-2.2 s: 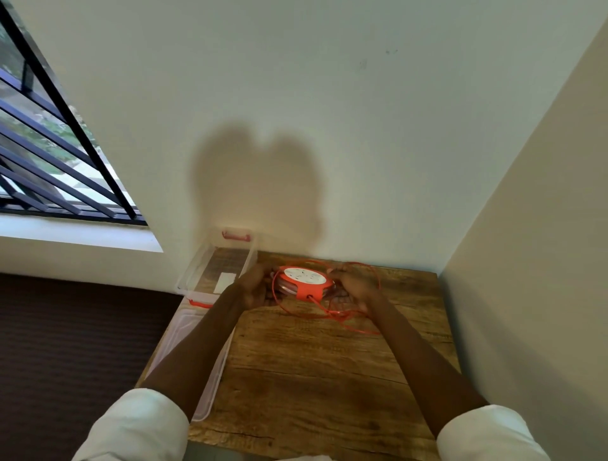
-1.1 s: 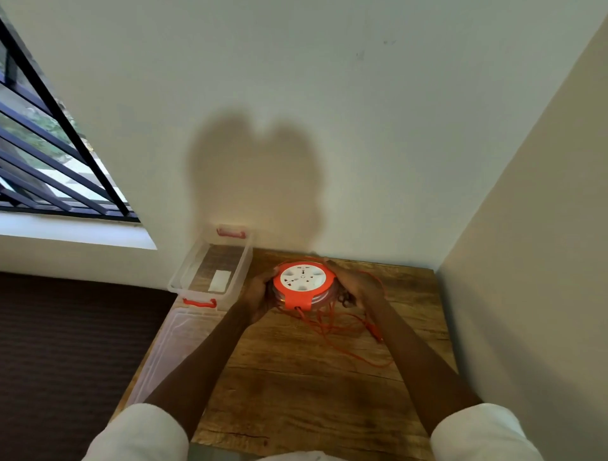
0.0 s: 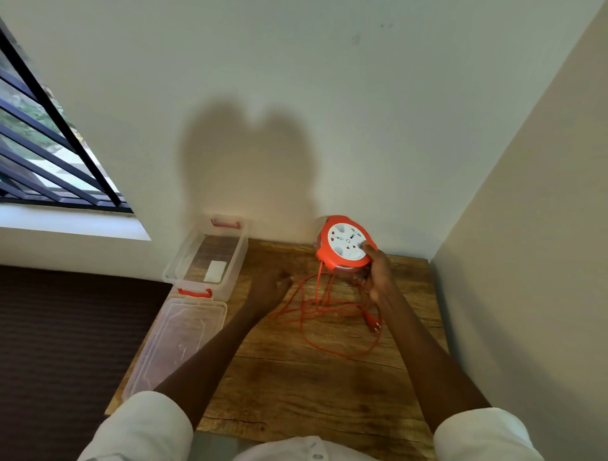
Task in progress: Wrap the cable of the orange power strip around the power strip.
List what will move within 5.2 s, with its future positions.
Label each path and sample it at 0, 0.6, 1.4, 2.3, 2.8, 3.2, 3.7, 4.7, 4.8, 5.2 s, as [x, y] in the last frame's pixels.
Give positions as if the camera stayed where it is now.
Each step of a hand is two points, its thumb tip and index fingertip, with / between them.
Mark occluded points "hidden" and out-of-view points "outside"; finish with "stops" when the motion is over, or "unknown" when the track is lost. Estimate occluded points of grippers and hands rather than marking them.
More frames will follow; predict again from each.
orange and white power strip reel with cable: [345, 245] [373, 241] [372, 264] [335, 276] [333, 267] [317, 248] [291, 220] [338, 218] [342, 205] [340, 198]
left hand: [291, 277]/[291, 276] [318, 306]/[316, 304] [284, 234]/[292, 236] [329, 260]/[331, 266] [313, 264]/[312, 264] [303, 254]/[300, 256] [271, 226]/[269, 228] [291, 207]/[296, 204] [301, 221]/[311, 226] [320, 208]/[315, 205]
right hand: [358, 246]/[357, 246] [387, 244]/[388, 244] [390, 255]/[399, 244] [346, 263]/[356, 254] [348, 268]/[355, 253] [370, 256]/[363, 267] [377, 286]/[384, 292] [356, 199]/[356, 195] [366, 192]/[369, 191] [363, 196]/[368, 189]

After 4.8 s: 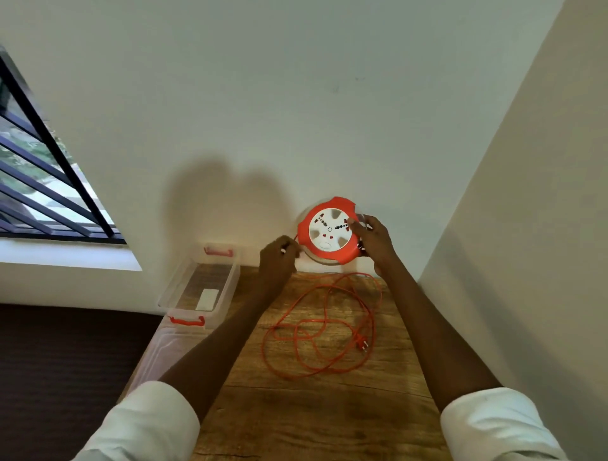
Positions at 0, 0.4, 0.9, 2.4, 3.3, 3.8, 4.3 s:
orange and white power strip reel with cable: [329, 231] [327, 225] [321, 232] [320, 243] [310, 238] [310, 249] [315, 234]
left hand: [291, 247]/[300, 251] [309, 234]/[304, 231] [307, 232]/[298, 227] [302, 231]/[300, 233] [291, 238]/[290, 238] [294, 239]/[293, 242] [299, 236]/[298, 235]
right hand: [350, 219]/[354, 217] [348, 222]/[352, 216] [328, 246]/[313, 220] [334, 259]/[307, 239] [328, 241]/[329, 237] [325, 261]/[298, 248] [305, 228]/[322, 218]

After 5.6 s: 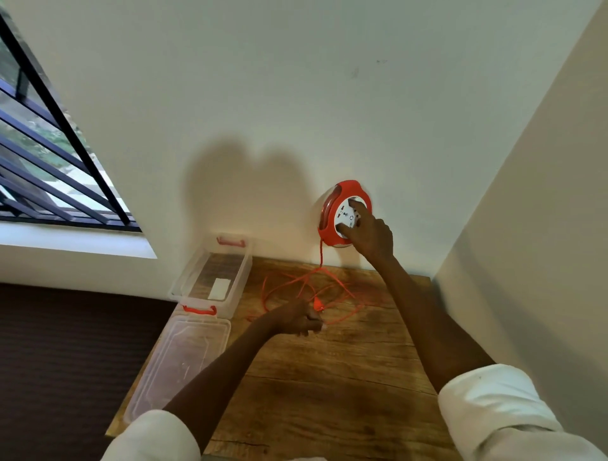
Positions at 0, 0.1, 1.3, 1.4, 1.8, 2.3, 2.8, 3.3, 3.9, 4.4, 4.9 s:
orange and white power strip reel with cable: [345, 214] [346, 222] [383, 273] [382, 273] [366, 285] [373, 272] [348, 291] [328, 297] [321, 295] [290, 272] [277, 244]
left hand: [324, 325]/[320, 328] [323, 317]/[318, 328] [335, 318]/[342, 317] [334, 317]/[342, 318] [327, 316]/[333, 311] [325, 311]/[327, 307] [324, 290]/[327, 285] [311, 278]/[317, 278] [315, 283]/[311, 272] [265, 266]/[267, 264] [253, 242]/[252, 240]
right hand: [337, 225]/[352, 204] [339, 234]/[352, 212] [374, 280]/[391, 262] [375, 280]/[389, 260] [365, 296]/[366, 272] [366, 273]/[384, 262] [347, 302]/[348, 277] [336, 311]/[325, 290] [322, 290]/[323, 288] [356, 287]/[356, 291] [331, 263]/[329, 258]

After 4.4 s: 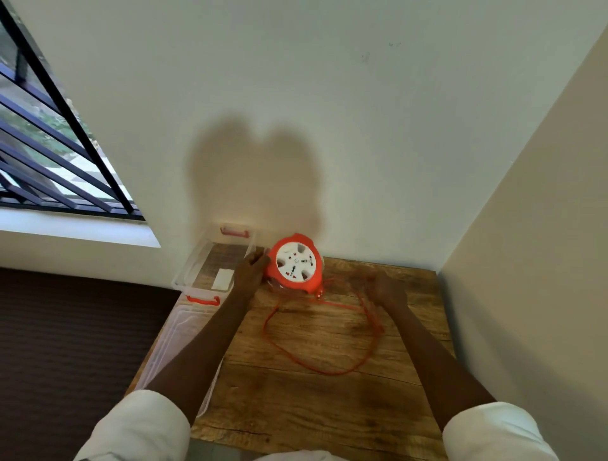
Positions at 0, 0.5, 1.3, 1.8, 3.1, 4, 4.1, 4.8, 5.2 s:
orange and white power strip reel with cable: [295, 264] [282, 236] [316, 213] [323, 197] [340, 223] [338, 234] [337, 235] [320, 252] [329, 255]
left hand: [269, 257]/[271, 255] [257, 233]/[256, 231] [276, 222]/[284, 240] [311, 225]/[311, 223] [324, 221]/[314, 215] [318, 242]/[318, 238] [320, 238]/[319, 236] [302, 237]/[305, 243] [313, 242]/[315, 245]
right hand: [361, 280]/[361, 284] [336, 256]/[334, 251] [329, 211]/[345, 206] [334, 210]/[342, 209] [339, 234]/[332, 206] [353, 232]/[359, 232] [353, 230]/[365, 223] [337, 258]/[325, 245] [336, 270]/[321, 244]

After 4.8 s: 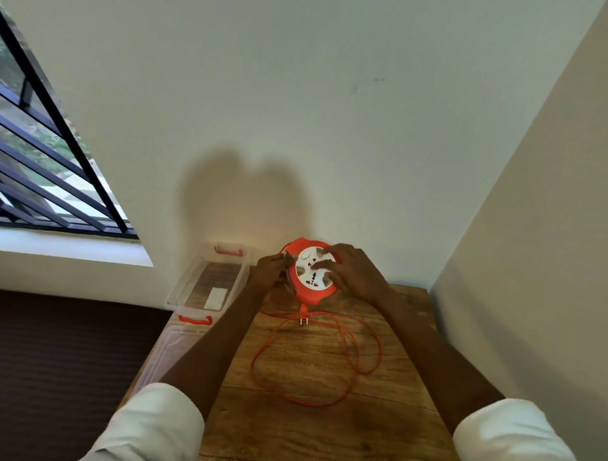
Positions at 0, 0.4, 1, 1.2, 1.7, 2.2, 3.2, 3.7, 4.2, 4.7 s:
orange and white power strip reel with cable: [312, 270] [321, 273] [331, 255] [335, 246] [324, 253] [337, 257] [347, 256] [342, 250] [326, 251] [321, 246]
left hand: [295, 256]/[298, 262] [305, 261]/[307, 263] [309, 273]/[315, 289] [283, 251]/[292, 268] [295, 253]/[303, 269] [292, 239]/[297, 240] [298, 337]/[298, 346] [304, 280]/[307, 292] [311, 228]/[314, 234] [308, 253]/[308, 243]
right hand: [328, 276]/[317, 264] [327, 288]/[313, 262] [330, 247]/[343, 250] [332, 241]/[352, 239] [319, 250]/[336, 241] [335, 249]/[351, 250] [344, 250]/[360, 251] [338, 248]/[358, 243] [316, 258]/[327, 233] [326, 235]/[327, 248]

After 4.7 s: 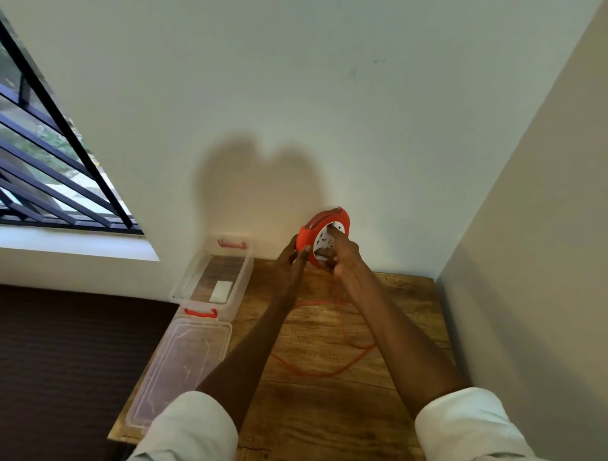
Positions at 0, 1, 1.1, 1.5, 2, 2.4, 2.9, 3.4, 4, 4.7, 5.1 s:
orange and white power strip reel with cable: [324, 238] [308, 242] [309, 242] [314, 237] [312, 236] [305, 246] [316, 234] [292, 218] [276, 216] [267, 223] [269, 227]
left hand: [310, 245]/[310, 234] [298, 222]/[295, 227] [299, 222]/[296, 225] [297, 224]/[292, 223] [293, 229]/[287, 227] [294, 221]/[294, 228] [300, 221]/[297, 220] [270, 212]/[268, 216] [253, 216]/[252, 219] [247, 223]/[247, 226] [248, 228]/[248, 230]
right hand: [328, 226]/[330, 239] [318, 254]/[298, 233] [317, 252]/[298, 230] [305, 243]/[318, 220] [322, 230]/[327, 234] [328, 265]/[299, 245] [304, 238]/[322, 217] [307, 249]/[323, 246] [326, 236]/[322, 235] [345, 248]/[338, 252] [328, 250]/[327, 234]

